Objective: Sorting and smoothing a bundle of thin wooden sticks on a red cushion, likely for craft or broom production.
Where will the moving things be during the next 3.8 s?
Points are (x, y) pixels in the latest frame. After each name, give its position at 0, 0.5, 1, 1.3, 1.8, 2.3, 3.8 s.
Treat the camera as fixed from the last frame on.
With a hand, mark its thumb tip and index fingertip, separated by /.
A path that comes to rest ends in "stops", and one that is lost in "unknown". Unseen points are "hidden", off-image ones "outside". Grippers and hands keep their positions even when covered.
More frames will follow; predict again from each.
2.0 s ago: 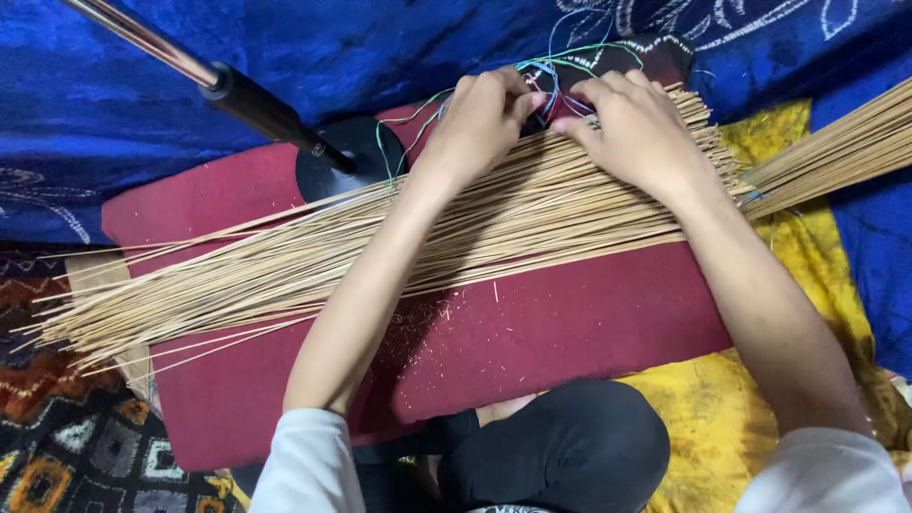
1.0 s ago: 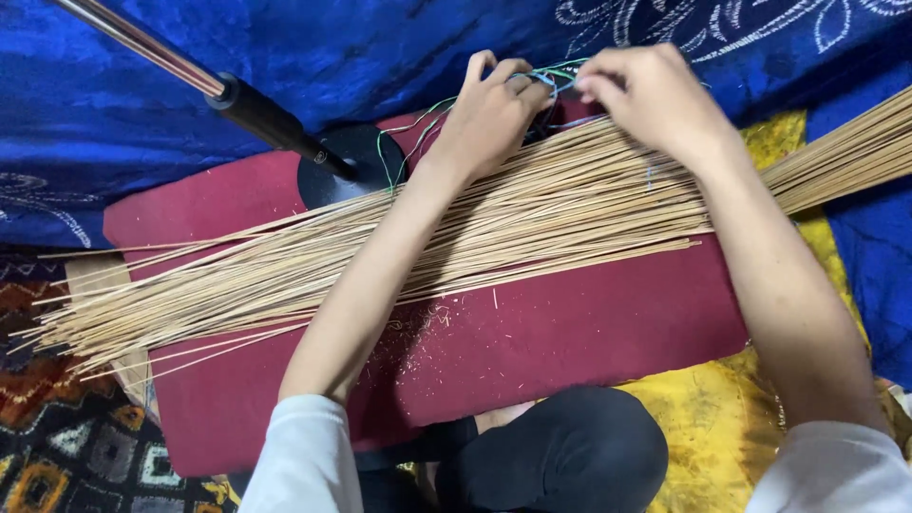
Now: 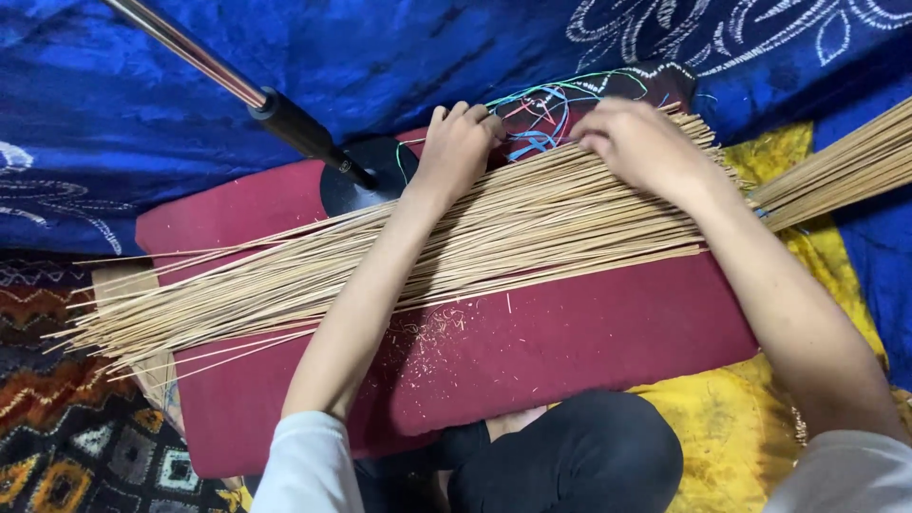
tangle of colored strings: (539, 114) (522, 128) stops
loose bundle of thin wooden sticks: (449, 239) (413, 257) (410, 251) (414, 249) (402, 256) (395, 261) (396, 262)
left hand: (498, 140)/(495, 139) (422, 299)/(435, 225) (353, 315)/(360, 300) (348, 289)/(345, 288) (356, 289)/(350, 290) (361, 304)/(359, 295) (392, 334)/(398, 323)
right hand: (587, 141)/(580, 140) (529, 267)/(509, 219) (520, 252)/(513, 245) (535, 236)/(532, 233) (475, 267)/(469, 265) (471, 254)/(473, 255) (456, 320)/(447, 316)

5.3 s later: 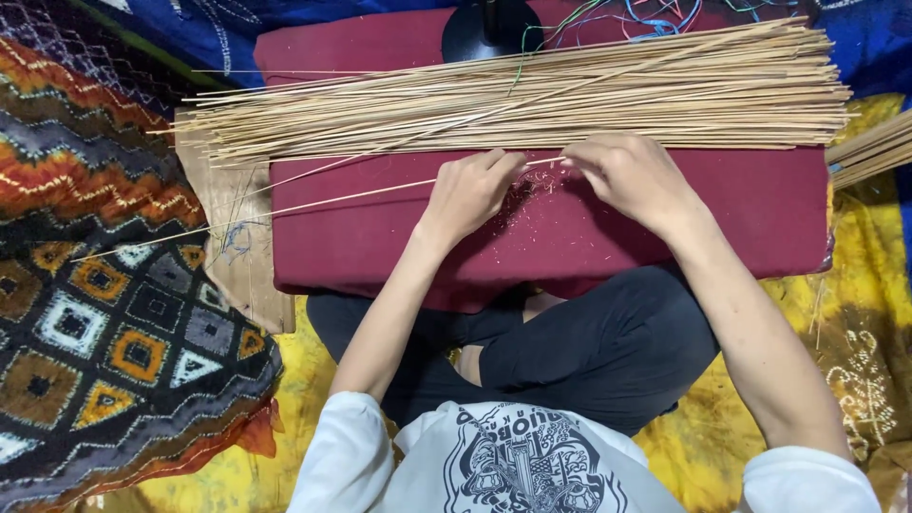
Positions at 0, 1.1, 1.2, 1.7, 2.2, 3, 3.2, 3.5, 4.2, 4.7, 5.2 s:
left hand: (514, 168)/(522, 162) (423, 137)/(433, 105) (422, 132)/(431, 113) (444, 125)/(451, 105) (470, 120)/(468, 118) (482, 127)/(471, 117) (484, 124)/(470, 114) (490, 148)/(471, 115) (443, 89)/(444, 45) (436, 90)/(437, 61) (478, 93)/(476, 78)
right hand: (580, 167)/(563, 160) (629, 113)/(626, 107) (618, 103)/(620, 101) (620, 105)/(615, 92) (595, 140)/(597, 132) (603, 109)/(615, 99) (591, 112)/(606, 107) (613, 70)/(633, 46) (585, 77)/(568, 57) (590, 79)/(573, 57) (591, 82)/(563, 46)

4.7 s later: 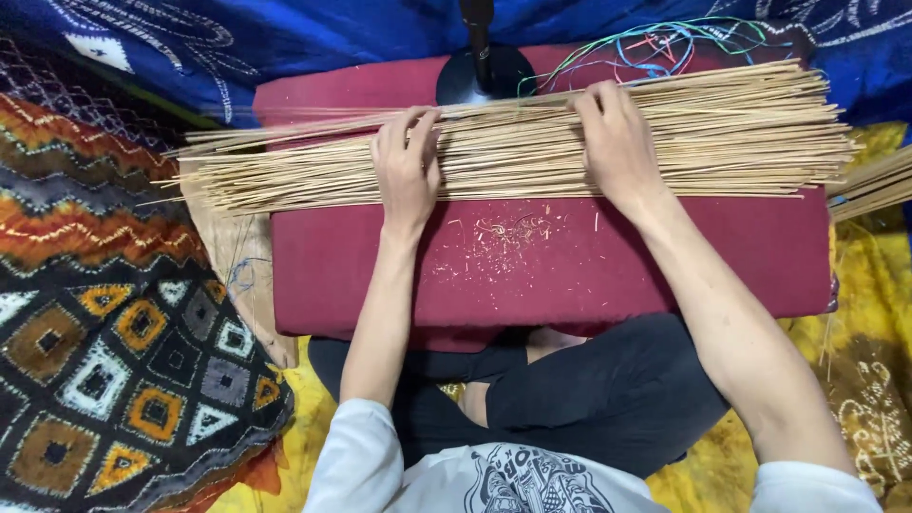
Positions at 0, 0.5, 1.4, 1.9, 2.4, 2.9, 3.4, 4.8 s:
loose bundle of thin wooden sticks: (513, 147) (527, 141) (526, 131) stops
single thin wooden stick: hidden hidden (401, 202) (381, 231) (384, 237) (383, 214) (392, 214) (434, 198)
left hand: (437, 134)/(438, 108) (479, 139)/(477, 125) (520, 186)/(527, 179) (513, 204)/(520, 196) (521, 208)/(529, 209) (528, 203)/(528, 200) (527, 195)/(528, 194) (500, 191)/(494, 188)
right hand: (593, 120)/(575, 100) (594, 126)/(565, 93) (605, 182)/(588, 176) (594, 193)/(581, 196) (566, 205)/(560, 213) (596, 212)/(585, 223) (583, 197)/(580, 201) (605, 193)/(591, 190)

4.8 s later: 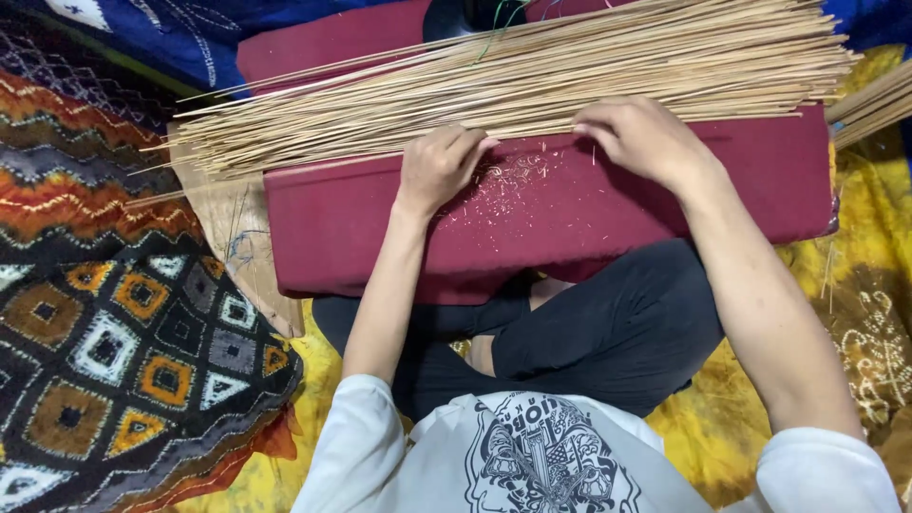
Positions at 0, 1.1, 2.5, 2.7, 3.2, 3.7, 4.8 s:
single thin wooden stick: (420, 151) (495, 137) (489, 145) stops
left hand: (487, 139)/(480, 137) (495, 137)/(490, 131) (491, 148)/(494, 148) (493, 150)/(496, 149) (499, 149)/(499, 148) (498, 153)/(499, 152) (502, 154)/(508, 150)
right hand: (593, 134)/(579, 132) (554, 139)/(547, 133) (536, 145)/(522, 140) (536, 145)/(522, 140) (531, 147)/(513, 143) (550, 144)/(537, 148) (555, 141)/(550, 144)

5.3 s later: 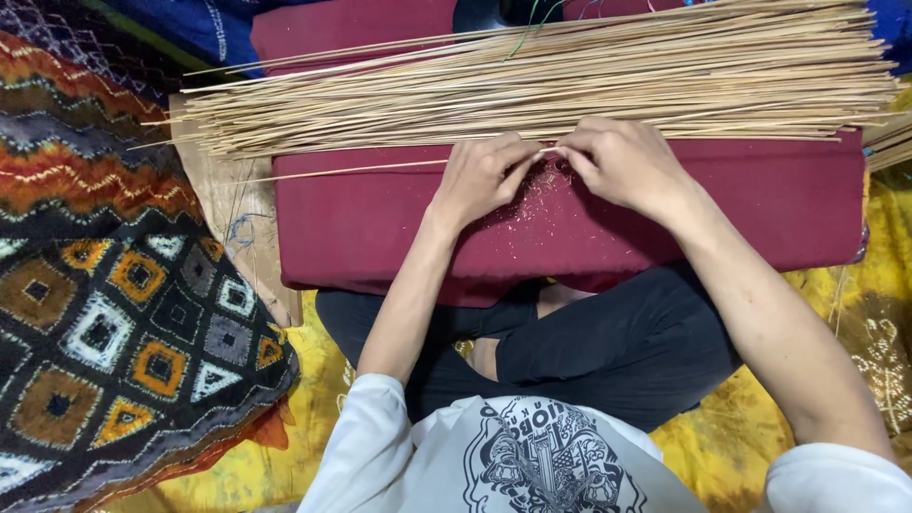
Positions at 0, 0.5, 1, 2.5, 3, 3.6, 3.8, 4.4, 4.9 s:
single thin wooden stick: (524, 152) (488, 149) (498, 155) (511, 164) (534, 169) (561, 162) (574, 160) (607, 154) (627, 145)
left hand: (531, 158)/(541, 154) (519, 154)/(531, 156) (527, 156)/(536, 165) (508, 169)/(517, 177) (529, 173)/(533, 180) (526, 168)/(529, 177) (525, 170)/(526, 180) (534, 166)/(535, 171) (506, 160)/(511, 162)
right hand: (574, 154)/(566, 152) (595, 150)/(577, 147) (590, 149)/(575, 149) (579, 163)/(569, 169) (562, 167)/(552, 173) (569, 167)/(557, 165) (564, 168)/(554, 168) (568, 166)/(557, 163) (576, 156)/(562, 158)

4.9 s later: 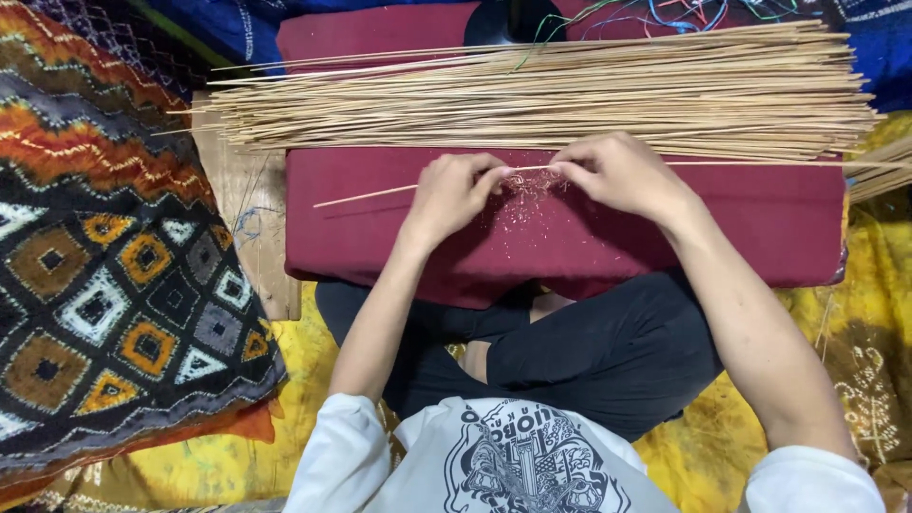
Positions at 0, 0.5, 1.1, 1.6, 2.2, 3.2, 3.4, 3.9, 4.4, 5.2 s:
single thin wooden stick: (616, 164) (657, 174) (683, 164) (697, 162) (718, 171) (725, 152) (707, 179) (673, 186) (646, 176) (590, 178)
left hand: (503, 172)/(508, 175) (520, 180)/(524, 182) (495, 176)/(502, 174) (506, 178)/(516, 171) (501, 177)/(508, 172) (463, 178)/(470, 177) (474, 185)/(468, 152) (478, 170)/(487, 165) (474, 171)/(485, 166) (496, 171)/(503, 165)
right hand: (568, 172)/(555, 174) (554, 183)/(544, 182) (567, 172)/(556, 169) (555, 175)/(545, 168) (550, 174)/(542, 168) (552, 177)/(546, 181) (543, 180)/(533, 179) (528, 185)/(512, 184) (532, 180)/(524, 185) (532, 184)/(516, 183)

